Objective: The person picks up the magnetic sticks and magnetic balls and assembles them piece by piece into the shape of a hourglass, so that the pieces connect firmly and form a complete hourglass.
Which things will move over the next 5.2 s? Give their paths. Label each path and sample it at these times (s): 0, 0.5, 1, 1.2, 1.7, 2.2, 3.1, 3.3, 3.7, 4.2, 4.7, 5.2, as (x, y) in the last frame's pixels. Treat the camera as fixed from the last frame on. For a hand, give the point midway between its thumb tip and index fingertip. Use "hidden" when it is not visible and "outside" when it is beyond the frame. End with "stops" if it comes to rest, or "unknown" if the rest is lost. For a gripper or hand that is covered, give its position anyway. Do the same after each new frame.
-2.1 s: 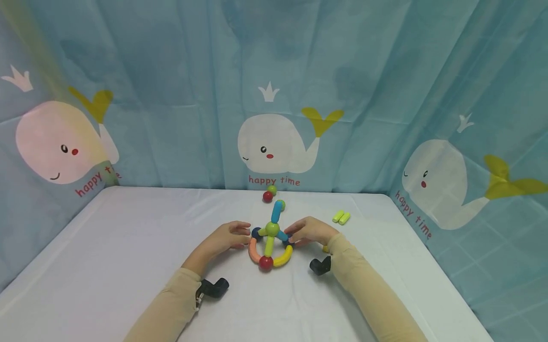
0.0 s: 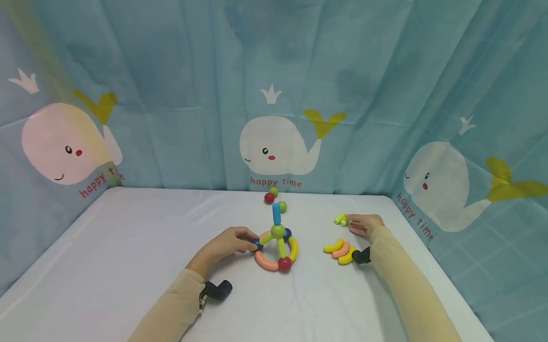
lime green straight magnetic stick: (345, 221) (344, 222) (339, 224) (338, 223) (331, 225) (326, 223) (291, 217) stops
lime green straight magnetic stick: (339, 219) (339, 218) (329, 207) stops
left hand: (251, 246) (251, 246) (251, 247) (251, 247) (251, 247) (251, 246) (251, 246) (251, 246) (251, 247) (253, 247) (256, 238) (275, 202)
right hand: (349, 219) (346, 220) (348, 224) (343, 219) (331, 221) (324, 223) (285, 217) (282, 218) (280, 218) (280, 222) (295, 235) (291, 249)

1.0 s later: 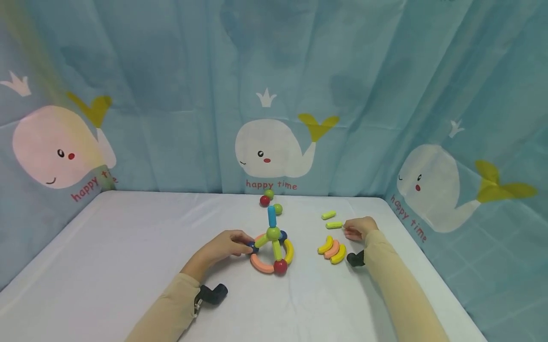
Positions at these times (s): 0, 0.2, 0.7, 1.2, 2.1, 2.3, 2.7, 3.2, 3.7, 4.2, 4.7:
lime green straight magnetic stick: (334, 225) (333, 225) (326, 227) (322, 225) (286, 219) stops
left hand: (247, 250) (247, 249) (247, 249) (247, 249) (247, 248) (247, 248) (247, 249) (248, 249) (252, 240) (270, 205) (276, 207)
right hand: (343, 226) (338, 221) (326, 223) (319, 225) (280, 219) (277, 220) (276, 220) (275, 224) (291, 237) (286, 251) (287, 252)

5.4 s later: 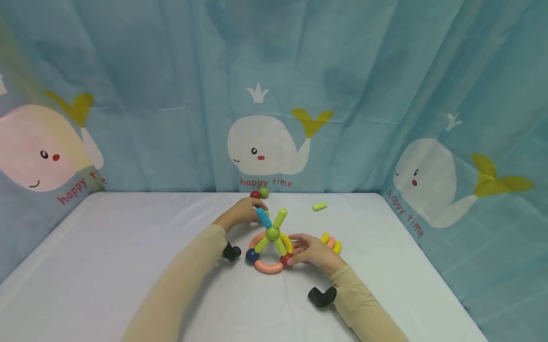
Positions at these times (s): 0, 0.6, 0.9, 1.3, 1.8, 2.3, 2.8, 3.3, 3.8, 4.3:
green magnetic ball: (265, 212) (250, 197) (251, 200) (254, 201) stops
left hand: (259, 216) (246, 197) (248, 199) (251, 201) (250, 203) (253, 204) (253, 203) (254, 203) (253, 203) (243, 186)
right hand: (283, 251) (282, 250) (283, 250) (283, 250) (283, 250) (283, 250) (284, 248) (274, 221) (264, 222) (264, 223)

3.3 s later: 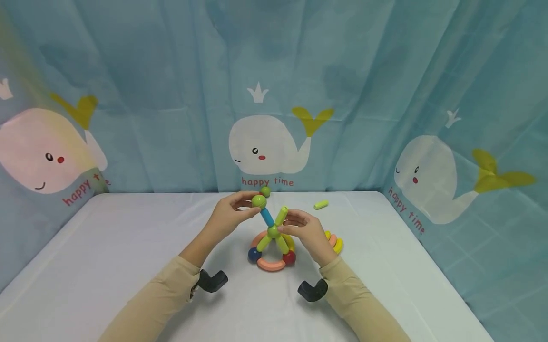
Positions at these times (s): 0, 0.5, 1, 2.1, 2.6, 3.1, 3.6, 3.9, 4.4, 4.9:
red magnetic ball: hidden hidden hidden (259, 196) (249, 198) (241, 196) (234, 185) (233, 183) (249, 183) (259, 178)
left hand: (255, 202) (255, 202) (244, 185) (253, 196) (250, 203) (233, 195) (225, 185) (225, 182) (242, 182) (250, 178)
right hand: (275, 219) (266, 220) stops

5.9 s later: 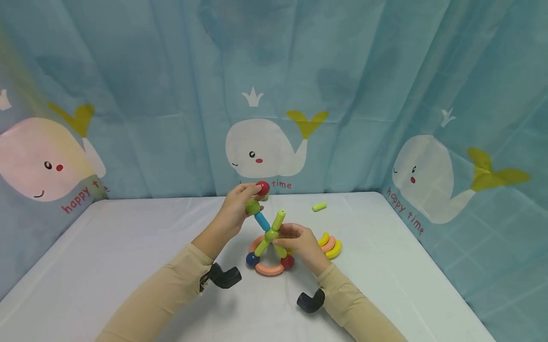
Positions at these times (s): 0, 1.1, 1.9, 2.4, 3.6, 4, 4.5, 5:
lime green straight magnetic stick: (278, 220) (278, 220) (278, 220) (278, 220) (285, 235) (286, 228) (280, 222) (277, 221)
red magnetic ball: (262, 188) (279, 199) (283, 205) (290, 233) (295, 232) (299, 222) (291, 208) (285, 206)
left hand: (254, 187) (274, 196) (280, 203) (277, 203) (262, 234) (263, 230) stops
right hand: (269, 235) (273, 246) (276, 250) (277, 249) (285, 234) (291, 223) (282, 213) (276, 212)

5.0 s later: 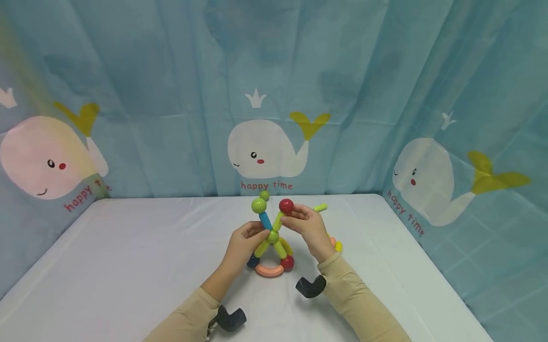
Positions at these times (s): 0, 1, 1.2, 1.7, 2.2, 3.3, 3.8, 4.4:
yellow curved magnetic stick: (338, 247) (338, 247) (338, 247) (331, 249) (327, 244) (298, 196) (283, 191) (279, 191)
pink curved magnetic stick: (333, 241) (333, 241) (333, 241) (325, 244) (317, 242) (315, 248) stops
yellow curved magnetic stick: (325, 240) (325, 240) (325, 240) (318, 240) (310, 239) stops
right hand: (278, 212) (332, 238) (339, 247) (331, 247) (325, 245) (297, 196) (281, 191) (279, 191)

